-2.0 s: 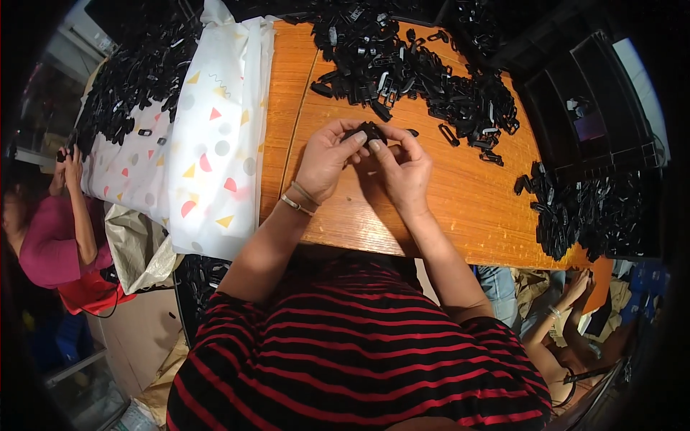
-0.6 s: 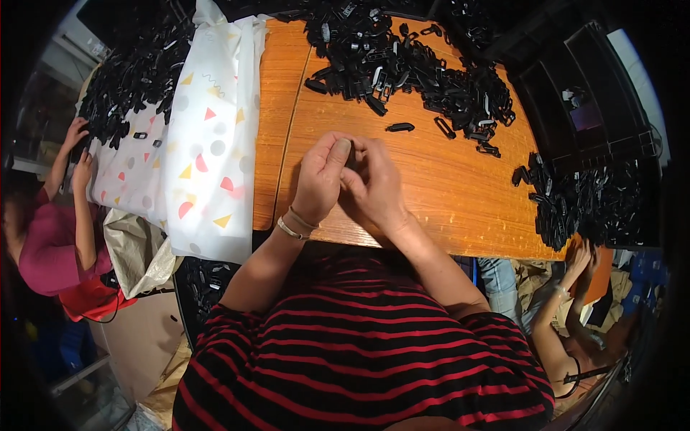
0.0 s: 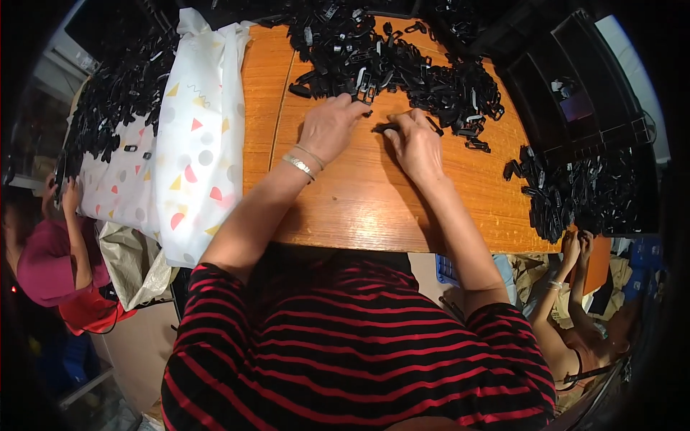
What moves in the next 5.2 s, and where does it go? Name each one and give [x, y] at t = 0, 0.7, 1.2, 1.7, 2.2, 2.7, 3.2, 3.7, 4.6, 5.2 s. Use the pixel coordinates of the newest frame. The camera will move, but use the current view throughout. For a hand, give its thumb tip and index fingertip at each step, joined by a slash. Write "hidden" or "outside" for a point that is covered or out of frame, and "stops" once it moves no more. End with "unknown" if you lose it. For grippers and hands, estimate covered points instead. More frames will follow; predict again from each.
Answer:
black plastic buckle body: [364, 111] [374, 128] [358, 132] [356, 133] [350, 162] [280, 234] hidden hidden hidden hidden
black plastic buckle loop: [386, 127] [392, 135] [369, 133] [367, 138] hidden hidden hidden hidden hidden hidden
bunch of black plastic buckle parts: hidden hidden hidden hidden [420, 86] [419, 84] [383, 127] [381, 137] [390, 116] [390, 116]
black plastic buckle loop: hidden hidden hidden hidden hidden hidden hidden hidden [402, 138] [371, 141]
left hand: [356, 120]/[362, 112] [370, 131]/[369, 123] [358, 139]/[360, 129] [354, 137]/[356, 125] [345, 146]/[357, 153] [275, 202]/[291, 225] [189, 277]/[195, 285] [153, 274]/[154, 273] [375, 125]/[373, 122] [363, 146]/[364, 133]
right hand: [388, 132]/[392, 121] [396, 141]/[397, 135] [371, 140]/[370, 127] [365, 148]/[369, 134] [339, 173]/[352, 149] [410, 99]/[417, 79] [391, 106]/[397, 90] [396, 158]/[403, 148] [405, 147]/[411, 136] [373, 149]/[375, 144]

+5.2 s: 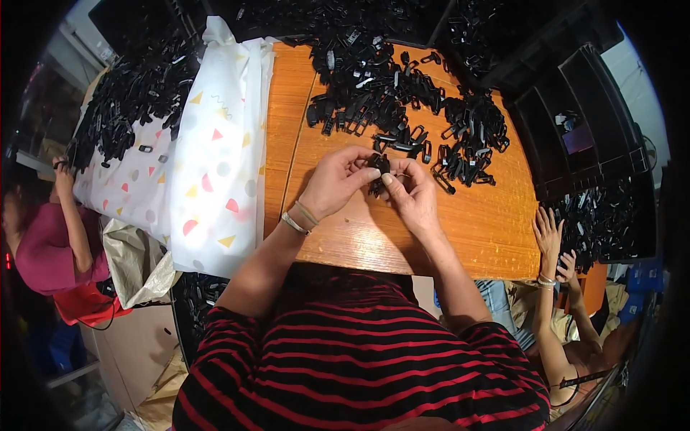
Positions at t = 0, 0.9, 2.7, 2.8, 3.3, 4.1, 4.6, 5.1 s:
black plastic buckle body: [375, 163] [362, 171] hidden hidden hidden hidden hidden hidden
black plastic buckle loop: [385, 166] [373, 179] hidden hidden hidden hidden hidden hidden
black plastic buckle body: hidden hidden [366, 177] [366, 177] [374, 178] [362, 156] [359, 167] hidden
black plastic buckle loop: hidden hidden [383, 188] [387, 184] [381, 180] [374, 162] [369, 175] hidden
left hand: [377, 170]/[379, 158] [365, 179]/[371, 167] [372, 188]/[364, 179] [370, 188]/[359, 182] [372, 192]/[368, 187] [359, 167]/[360, 156] [362, 174]/[365, 160] [361, 173]/[363, 185]
right hand: [385, 174]/[388, 169] [365, 189]/[374, 173] [381, 186]/[384, 183] [382, 184]/[388, 183] [376, 188]/[387, 187] [372, 171]/[376, 154] [365, 183]/[373, 165] [354, 197]/[364, 180]

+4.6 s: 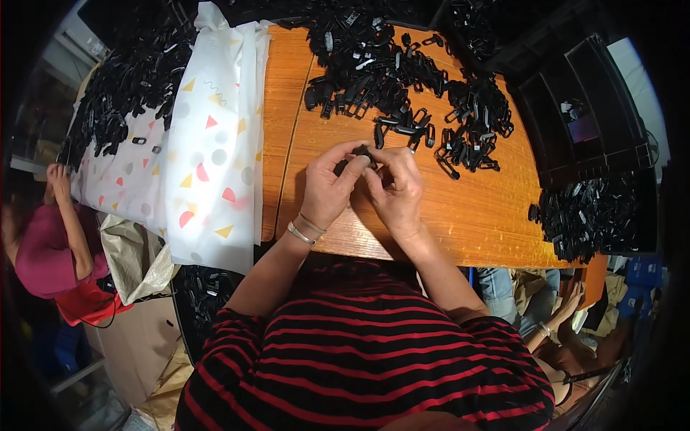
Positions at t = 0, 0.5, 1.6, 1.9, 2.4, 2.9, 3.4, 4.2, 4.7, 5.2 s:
left hand: [364, 159]/[366, 144] [362, 158]/[364, 170] [349, 134]/[348, 122] [358, 148]/[358, 137] [351, 136]/[352, 124] [351, 143]/[352, 126] [342, 157]/[355, 165] [242, 204]/[242, 199] [341, 107]/[347, 97] [335, 130]/[338, 119]
right hand: [366, 168]/[374, 149] [355, 183]/[365, 165] [363, 134]/[369, 121] [366, 137]/[369, 129] [368, 139]/[371, 129] [360, 148]/[367, 137] [337, 183]/[348, 158] [392, 132]/[392, 122] [391, 140]/[386, 127] [388, 134]/[386, 124]

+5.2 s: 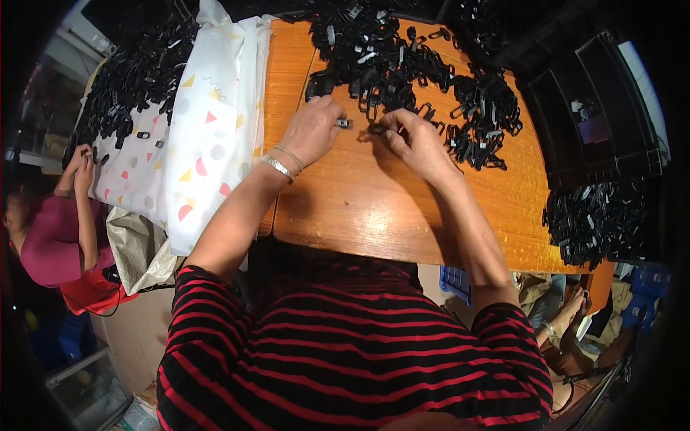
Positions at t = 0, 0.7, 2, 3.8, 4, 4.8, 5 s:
black plastic buckle body: [342, 123] [334, 140] [337, 141] hidden hidden hidden hidden
black plastic buckle loop: [378, 128] [365, 162] [347, 147] hidden hidden hidden hidden
black plastic buckle body: hidden hidden hidden [337, 119] [343, 118] [338, 145] hidden
left hand: [337, 125]/[341, 114] [336, 145]/[336, 130] [333, 151]/[340, 135] [337, 124]/[340, 113] [340, 128]/[342, 115] [340, 148]/[344, 150] [343, 148]/[348, 163]
right hand: [391, 130]/[389, 120] [373, 163]/[373, 154] [347, 156]/[351, 143] [359, 135]/[365, 125] [354, 134]/[360, 122] [339, 166]/[354, 140] [332, 175]/[343, 152]

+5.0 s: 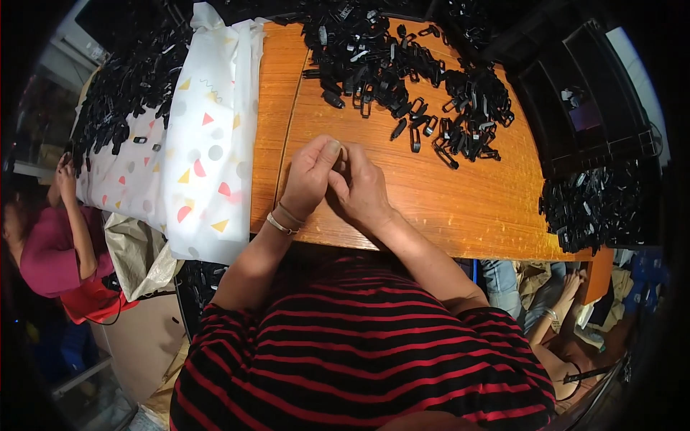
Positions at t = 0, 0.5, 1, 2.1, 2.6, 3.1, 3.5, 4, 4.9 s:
black plastic buckle body: [333, 99] [332, 102] [335, 108] [338, 122] [335, 145] [273, 220] hidden hidden hidden
black plastic buckle loop: [399, 128] [395, 131] [360, 150] [350, 125] [346, 151] hidden hidden hidden hidden
black plastic buckle loop: hidden hidden hidden hidden hidden hidden hidden [352, 133] [366, 164]
left hand: [337, 145]/[343, 159] [331, 105]/[332, 94] [333, 115]/[334, 103] [338, 132]/[338, 120] [332, 146]/[340, 136] [268, 201]/[279, 213] [222, 266]/[219, 258] [331, 80]/[328, 63] [317, 144]/[319, 127]
right hand: [328, 172]/[338, 149] [404, 133]/[393, 122] [366, 154]/[365, 145] [353, 132]/[355, 119] [340, 160]/[349, 138] [304, 199]/[304, 177] [371, 110]/[370, 102] [358, 141]/[366, 135] [370, 169]/[371, 158]

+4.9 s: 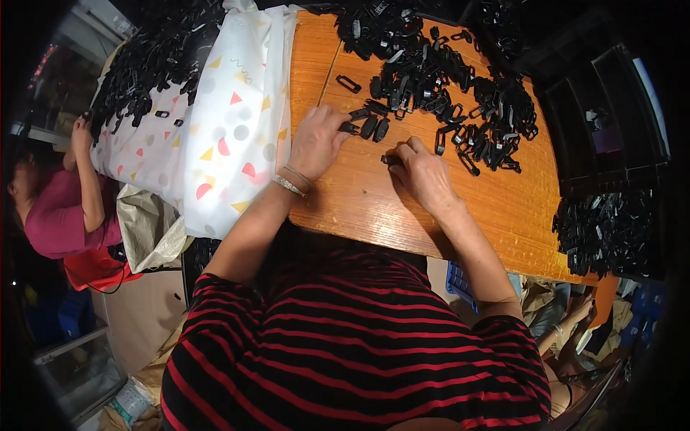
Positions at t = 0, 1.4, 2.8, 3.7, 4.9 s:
black plastic buckle loop: [390, 159] [366, 135] hidden hidden hidden
black plastic buckle body: hidden hidden [368, 123] [382, 137] [366, 146]
black plastic buckle loop: hidden hidden [436, 138] [398, 144] hidden
left hand: [343, 134]/[347, 117] [354, 139]/[357, 122] [366, 128]/[360, 119] [378, 149]/[382, 136] [386, 142]/[381, 155]
right hand: [393, 164]/[396, 154] [365, 144]/[371, 131] [436, 145]/[448, 134] [398, 156]/[405, 145] [410, 154]/[416, 145]

